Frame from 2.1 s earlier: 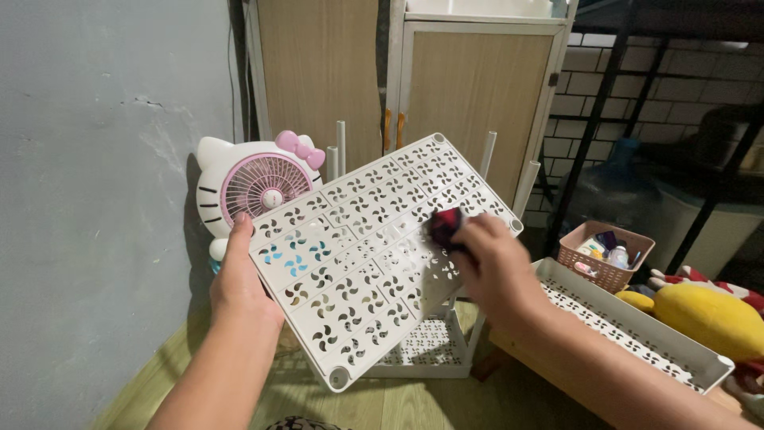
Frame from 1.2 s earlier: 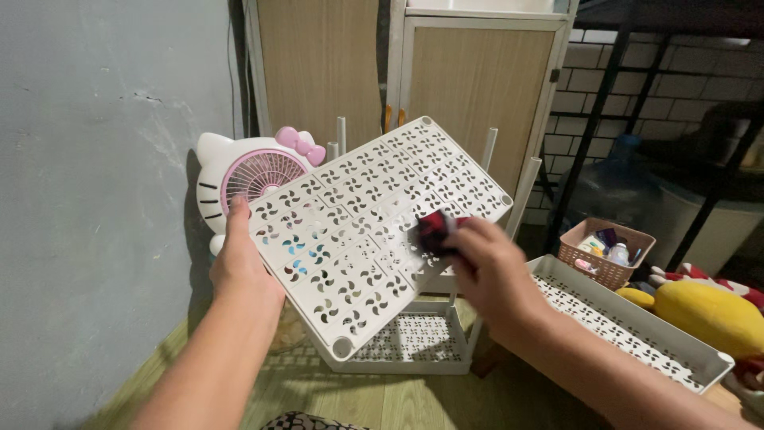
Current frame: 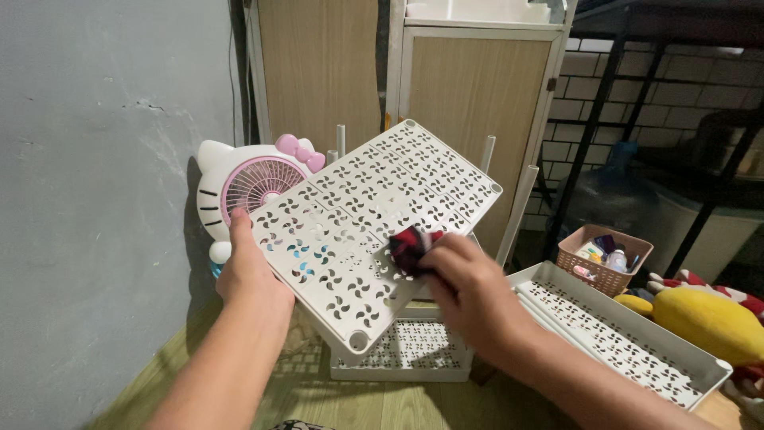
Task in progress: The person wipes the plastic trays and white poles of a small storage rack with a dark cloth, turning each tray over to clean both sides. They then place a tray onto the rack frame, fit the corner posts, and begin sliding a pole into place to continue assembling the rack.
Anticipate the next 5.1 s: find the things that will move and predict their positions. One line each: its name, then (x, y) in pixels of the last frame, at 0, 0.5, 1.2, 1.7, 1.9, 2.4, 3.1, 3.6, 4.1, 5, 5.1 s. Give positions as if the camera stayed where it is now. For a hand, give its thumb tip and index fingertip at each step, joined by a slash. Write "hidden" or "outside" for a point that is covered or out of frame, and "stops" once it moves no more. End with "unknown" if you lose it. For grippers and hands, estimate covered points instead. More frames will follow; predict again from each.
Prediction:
white perforated plastic tray: (372, 225) (371, 229) (374, 238) (369, 240) (379, 240) (383, 245) (388, 249) (393, 245) (399, 241) (392, 250) (394, 242)
dark red and black cloth: (411, 248) (445, 223) (490, 198) (492, 202) (472, 204) (503, 206) (476, 211) (417, 228) (396, 233) (406, 230) (433, 217)
left hand: (235, 211)/(256, 226) (225, 207)/(255, 214) (215, 214)/(248, 220) (219, 211)/(255, 211) (230, 206)/(266, 209) (233, 202)/(269, 203) (244, 206)/(275, 209) (251, 204)/(278, 209) (262, 194)/(280, 207) (266, 193)/(284, 205) (261, 189)/(284, 199)
right hand: (427, 280)/(423, 268) (452, 252)/(452, 240) (491, 220)/(495, 210) (496, 221)/(496, 195) (478, 227)/(473, 206) (518, 220)/(515, 203) (481, 230)/(470, 217) (431, 253)/(420, 243) (407, 260)/(395, 243) (419, 254)/(404, 239) (442, 236)/(430, 222)

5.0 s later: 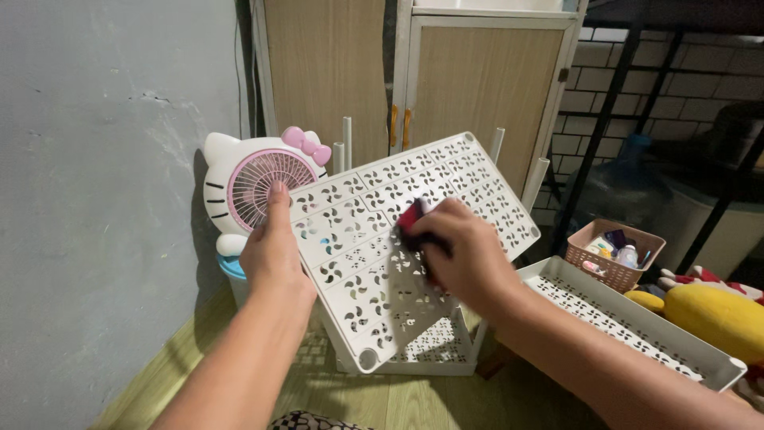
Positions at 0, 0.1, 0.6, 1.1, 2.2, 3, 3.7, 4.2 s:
white perforated plastic tray: (400, 245) (402, 237) (401, 245) (411, 248) (418, 256) (468, 263) (437, 297) (458, 292)
dark red and black cloth: (414, 225) (442, 212) (414, 223) (439, 203) (568, 191) (504, 175) (509, 164) (418, 197)
left hand: (275, 186)/(292, 199) (269, 182)/(292, 192) (275, 182)/(292, 193) (270, 177)/(292, 189) (270, 200)/(304, 207) (396, 260)/(371, 203) (402, 195)/(392, 192) (380, 179)/(386, 188)
right hand: (427, 248)/(412, 233) (450, 231)/(438, 217) (425, 247)/(411, 235) (454, 225)/(442, 208) (539, 193)/(542, 161) (491, 194)/(484, 173) (517, 179)/(527, 152) (423, 224)/(415, 192)

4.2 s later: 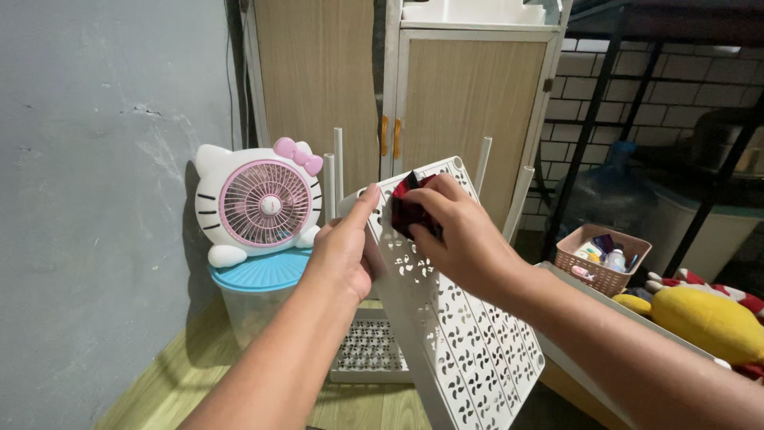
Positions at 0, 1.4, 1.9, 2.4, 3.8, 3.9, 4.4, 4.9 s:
white perforated plastic tray: (451, 299) (454, 307) (450, 305) (440, 296) (419, 265) (416, 268) (433, 276) (423, 280)
dark red and black cloth: (409, 205) (381, 210) (400, 194) (442, 195) (397, 194) (367, 214) (435, 175) (439, 169)
left hand: (372, 188)/(378, 197) (361, 199)/(374, 208) (362, 195)/(374, 202) (360, 196)/(367, 203) (330, 174)/(348, 180) (330, 176)/(349, 185) (359, 184)/(371, 193) (359, 184)/(371, 194)
right hand: (415, 233)/(407, 201) (406, 233)/(391, 218) (418, 209)/(406, 197) (453, 202)/(442, 188) (414, 206)/(402, 193) (395, 231)/(379, 218) (447, 181)/(439, 164) (450, 174)/(437, 157)

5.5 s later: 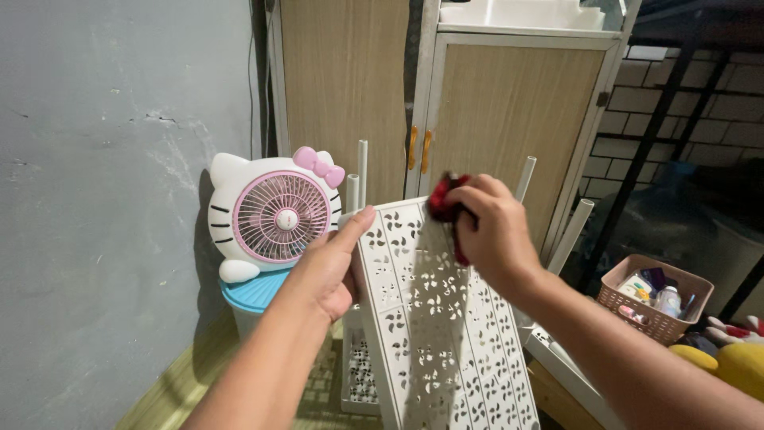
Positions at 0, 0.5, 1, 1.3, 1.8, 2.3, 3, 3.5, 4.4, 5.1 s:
white perforated plastic tray: (442, 320) (442, 317) (436, 306) (426, 298) (440, 289) (451, 300) (456, 298) (451, 259) (445, 132) (433, 161)
dark red and black cloth: (445, 202) (409, 235) (413, 239) (431, 253) (555, 328) (598, 365) (577, 360) (595, 383) stops
white tiered storage rack frame: (358, 334) (358, 334) (358, 334) (358, 334) (358, 334) (358, 334) (358, 334) (358, 334) (358, 334) (424, 305)
left hand: (368, 211)/(380, 218) (356, 208)/(369, 214) (344, 206)/(357, 209) (334, 200)/(346, 201) (346, 194)/(364, 202) (376, 198)/(389, 211) (378, 198)/(392, 208) (330, 148)/(350, 158) (357, 213)/(345, 212) (346, 221)/(345, 226)
right hand: (462, 211)/(447, 195) (427, 259)/(410, 246) (425, 257)/(412, 245) (444, 260)/(432, 250) (563, 321)/(557, 306) (606, 356)/(600, 343) (587, 362)/(575, 354) (556, 296)/(529, 290) (557, 183)/(576, 142) (524, 198)/(537, 170)

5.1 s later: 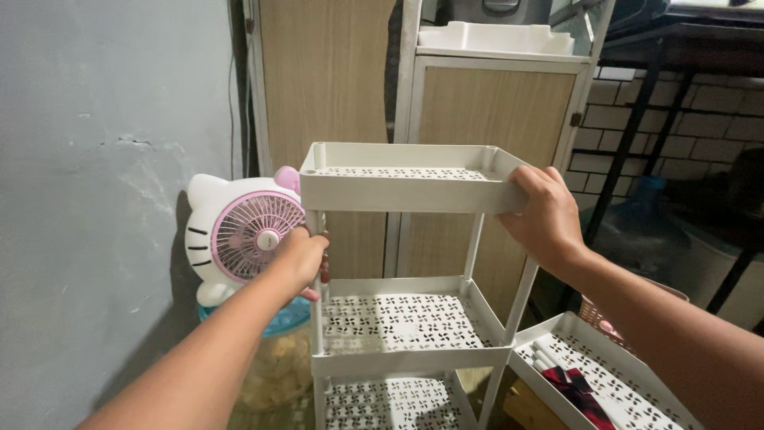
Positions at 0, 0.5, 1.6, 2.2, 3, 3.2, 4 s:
white perforated plastic tray: (412, 179) (417, 183) (437, 186) (420, 181) (405, 185) (409, 187) (421, 196)
white tiered storage rack frame: (406, 325) (410, 326) (409, 330) (409, 326) (428, 339) (432, 340) (430, 349)
left hand: (326, 240)/(326, 244) (326, 231)/(319, 232) (332, 179)/(338, 214) (311, 166)/(304, 191) (501, 206)/(497, 195) (502, 210)/(500, 199) (538, 288)/(534, 200)
right hand: (501, 213)/(512, 186) (512, 221)/(521, 191) (420, 218)/(382, 184) (553, 211)/(580, 193) (531, 250)/(509, 255) (534, 252)/(512, 257) (557, 199)/(529, 230)

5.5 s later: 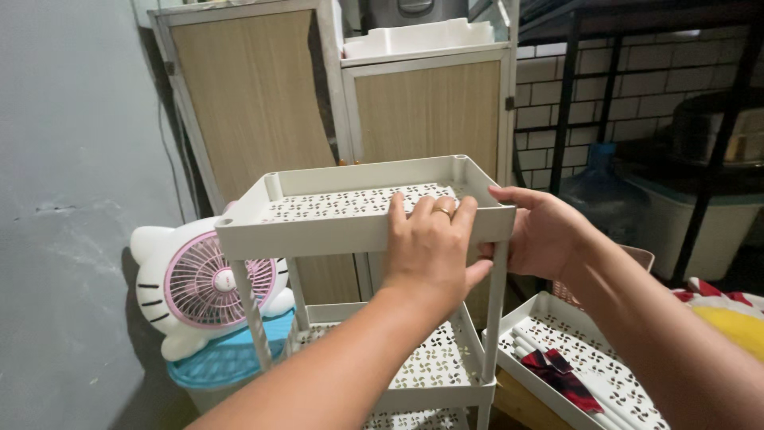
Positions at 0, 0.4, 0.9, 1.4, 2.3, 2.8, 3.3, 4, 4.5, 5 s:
white perforated plastic tray: (364, 209) (369, 205) (373, 210) (356, 201) (390, 205) (392, 202) (395, 200) (389, 203) (366, 217) (346, 207)
white tiered storage rack frame: (400, 356) (381, 358) (390, 360) (372, 350) (388, 363) (398, 354) (395, 346) (400, 365) (391, 376) (374, 353)
left hand: (485, 269)/(467, 201) (484, 260)/(476, 199) (369, 243)/(337, 187) (254, 257)/(218, 222) (362, 214)/(324, 196) (304, 201)/(323, 242) (328, 207)/(346, 237) (393, 213)/(417, 243) (371, 190)/(407, 230) (359, 193)/(370, 200)
right hand: (495, 186)/(470, 219) (507, 188)/(489, 225) (516, 193)/(500, 226) (477, 205)/(480, 219) (417, 210)/(394, 266) (471, 202)/(453, 263) (475, 192)/(450, 243) (514, 188)/(489, 209) (466, 191)/(447, 253) (458, 199)/(443, 240)

